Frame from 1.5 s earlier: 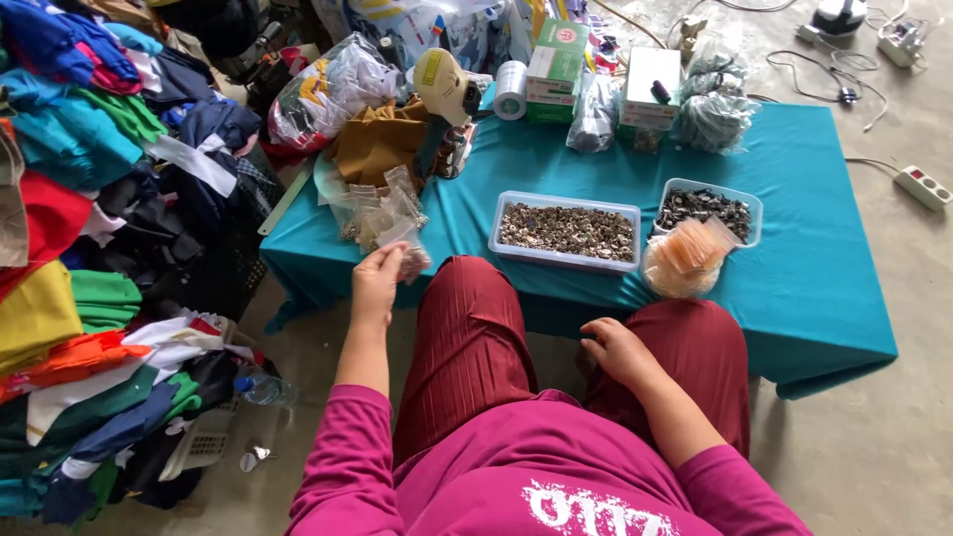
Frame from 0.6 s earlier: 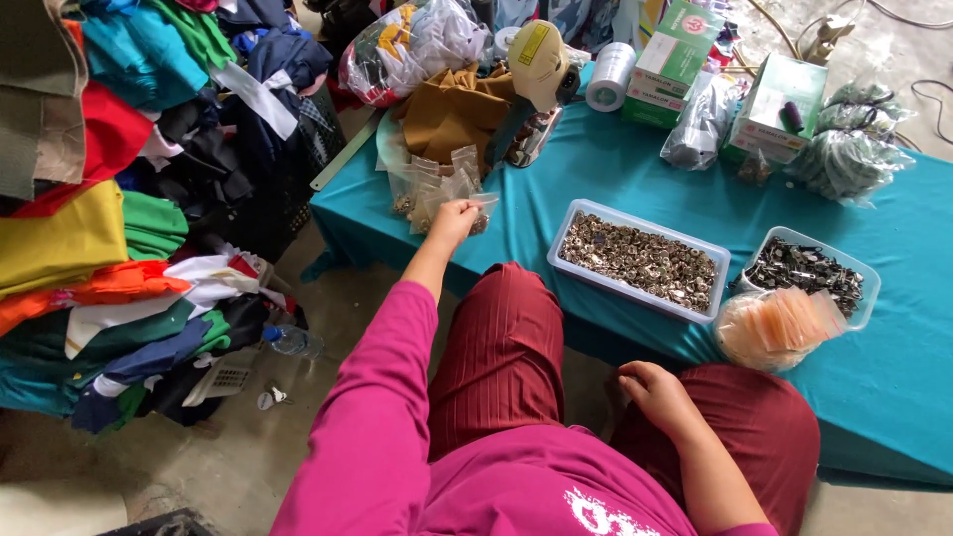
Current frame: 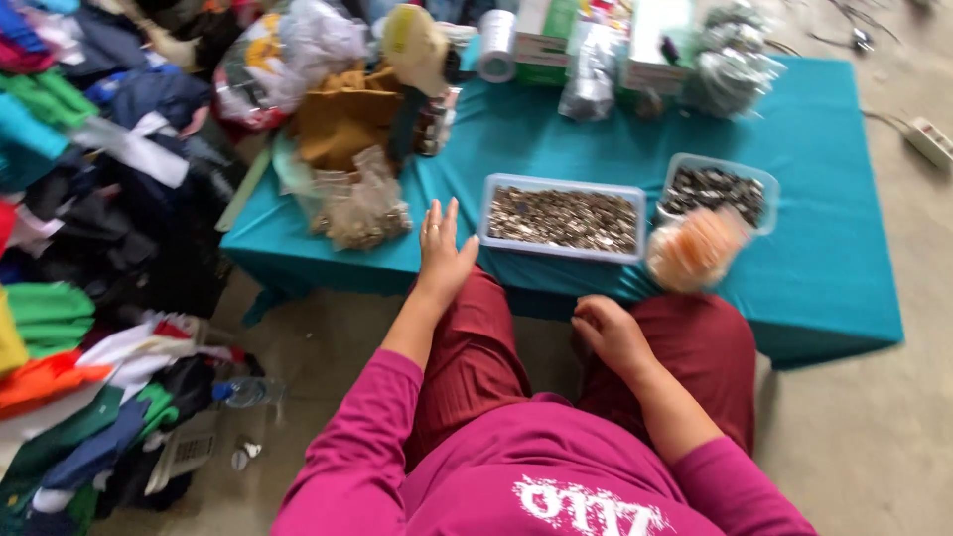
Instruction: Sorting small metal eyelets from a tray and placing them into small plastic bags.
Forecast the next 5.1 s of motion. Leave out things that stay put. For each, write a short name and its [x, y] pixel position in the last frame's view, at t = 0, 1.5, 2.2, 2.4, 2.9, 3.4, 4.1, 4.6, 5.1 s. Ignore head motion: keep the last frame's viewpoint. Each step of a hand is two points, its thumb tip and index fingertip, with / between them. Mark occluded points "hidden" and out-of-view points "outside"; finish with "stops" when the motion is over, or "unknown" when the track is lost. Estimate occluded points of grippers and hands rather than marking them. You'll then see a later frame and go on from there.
small clear zip bag: hidden [667, 362] [626, 367] [617, 367] [598, 381] [581, 393] [556, 335] [557, 326] [552, 311]
left hand: [475, 243]/[454, 201] [640, 367]/[657, 309] [626, 362]/[626, 356] [618, 371]/[616, 362] [603, 399]/[616, 377] [585, 413]/[614, 393] [561, 341]/[587, 320] [558, 331]/[586, 310] [559, 301]/[582, 282]
right hand: [574, 323]/[575, 311] [715, 336]/[709, 342] [645, 395]/[639, 374] [629, 388]/[626, 372] [607, 395]/[595, 385] [588, 400]/[567, 406] [546, 223]/[529, 211] [511, 229]/[508, 213] [568, 218]/[568, 221]

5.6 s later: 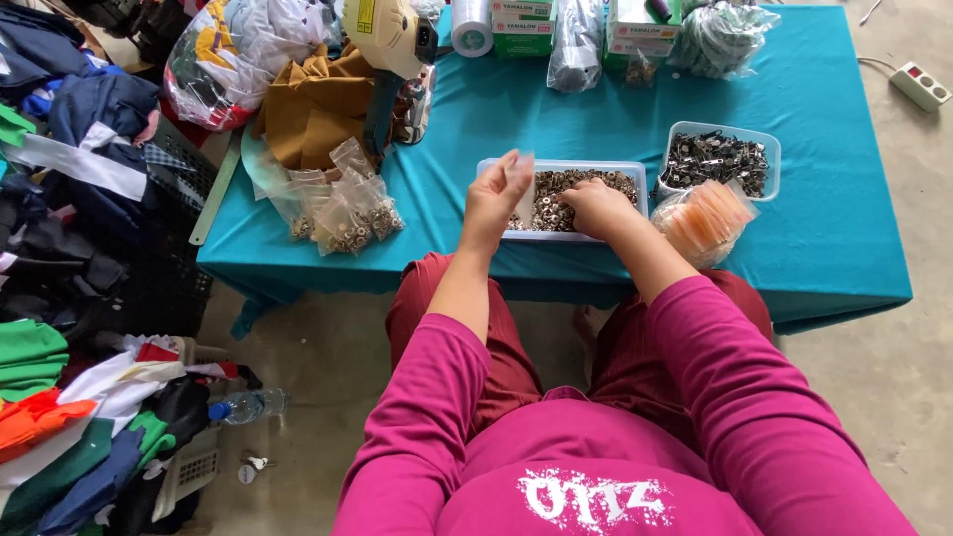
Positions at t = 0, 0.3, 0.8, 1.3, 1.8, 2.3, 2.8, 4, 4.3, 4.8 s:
small clear zip bag: [521, 186] [530, 191] [537, 194] [541, 195] [550, 197] [556, 196] stops
handful of metal eyelets: hidden hidden [597, 197] [600, 189] [605, 187] [591, 183] [583, 185] [586, 179] stops
left hand: [531, 172]/[517, 150] [548, 201]/[528, 171] [553, 206]/[534, 175] [554, 208]/[540, 175] [563, 209]/[550, 177] [568, 211]/[555, 176] stops
right hand: [577, 215]/[562, 201] [592, 206]/[582, 199] [598, 189]/[602, 176] [601, 184]/[602, 171] [600, 180]/[599, 165] [588, 182]/[584, 163] [581, 188]/[574, 170] [581, 182]/[575, 162] stops

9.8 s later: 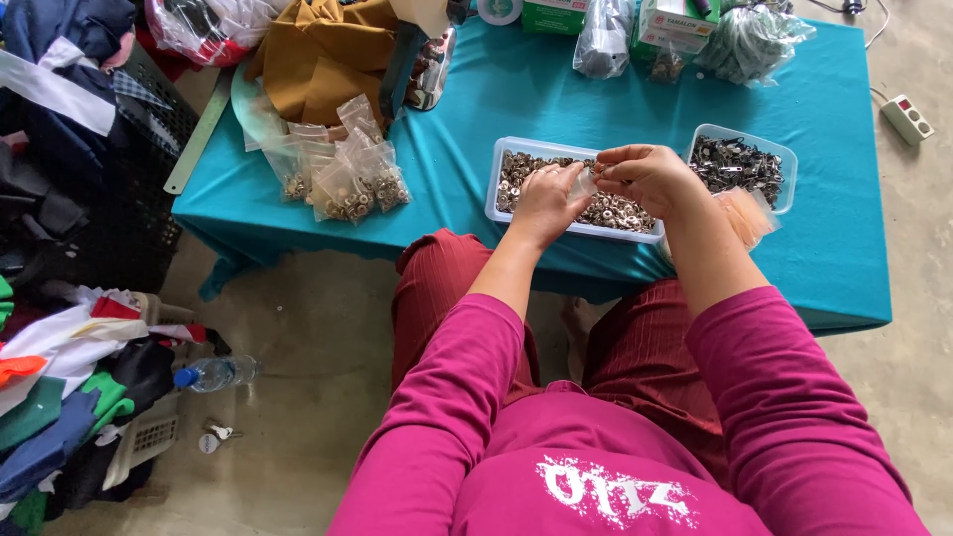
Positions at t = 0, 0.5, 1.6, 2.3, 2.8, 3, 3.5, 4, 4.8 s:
right hand: [607, 177]/[599, 155] [606, 181]/[597, 157] [610, 180]/[598, 158] [604, 173]/[599, 158] [610, 179]/[598, 155] [608, 181]/[596, 156] [607, 176]/[598, 153] [609, 177]/[595, 157] [621, 120]/[599, 115]

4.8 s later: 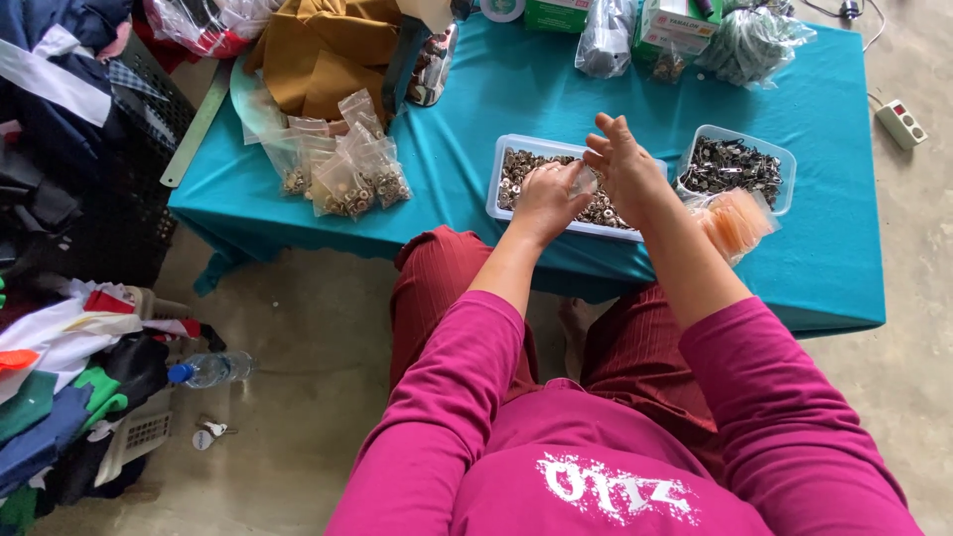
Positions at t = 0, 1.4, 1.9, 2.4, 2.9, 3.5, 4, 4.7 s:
right hand: [625, 119]/[602, 114] [629, 181]/[634, 169] [620, 180]/[624, 160] [609, 176]/[607, 157] [610, 177]/[605, 159] [612, 176]/[603, 158] [608, 178]/[596, 156] [605, 183]/[598, 177]

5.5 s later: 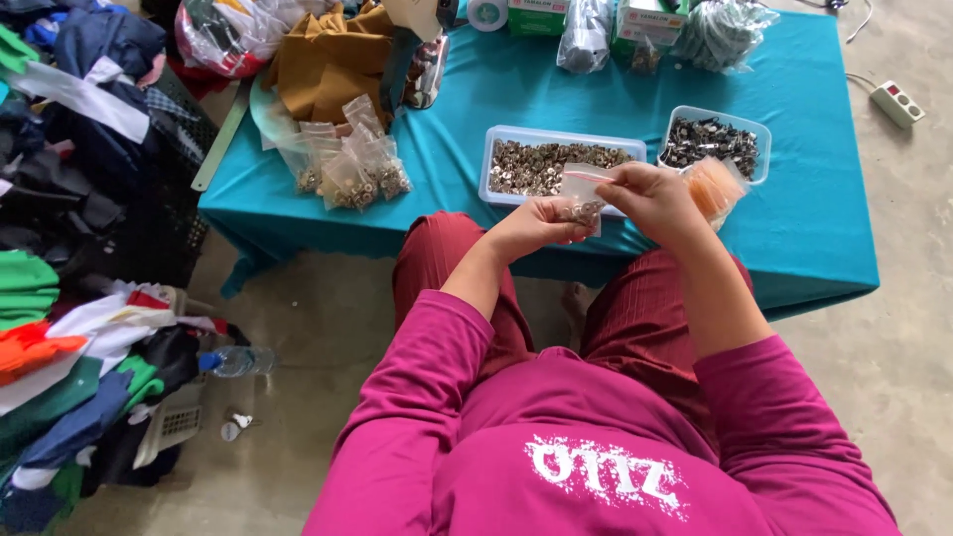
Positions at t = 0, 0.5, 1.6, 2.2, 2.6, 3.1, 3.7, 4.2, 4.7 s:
small clear zip bag: [584, 199] [550, 268] [295, 168] [317, 160] hidden hidden hidden hidden hidden
small empty zip bag: hidden hidden hidden hidden hidden hidden [765, 174] [637, 312] [581, 283]
left hand: [592, 234]/[589, 226] [555, 271]/[559, 270] [284, 178]/[259, 173] [290, 159]/[287, 153] [294, 180]/[276, 175] [502, 226]/[478, 191] [533, 252]/[511, 204] [624, 308]/[639, 263] [578, 268]/[580, 266]
right hand: [600, 189]/[603, 187] [594, 283]/[589, 267] [614, 304]/[608, 296] [611, 309]/[603, 300] [606, 307]/[601, 291] [756, 202]/[762, 189] [805, 190]/[799, 185] [689, 296]/[678, 298] [657, 266]/[656, 233]

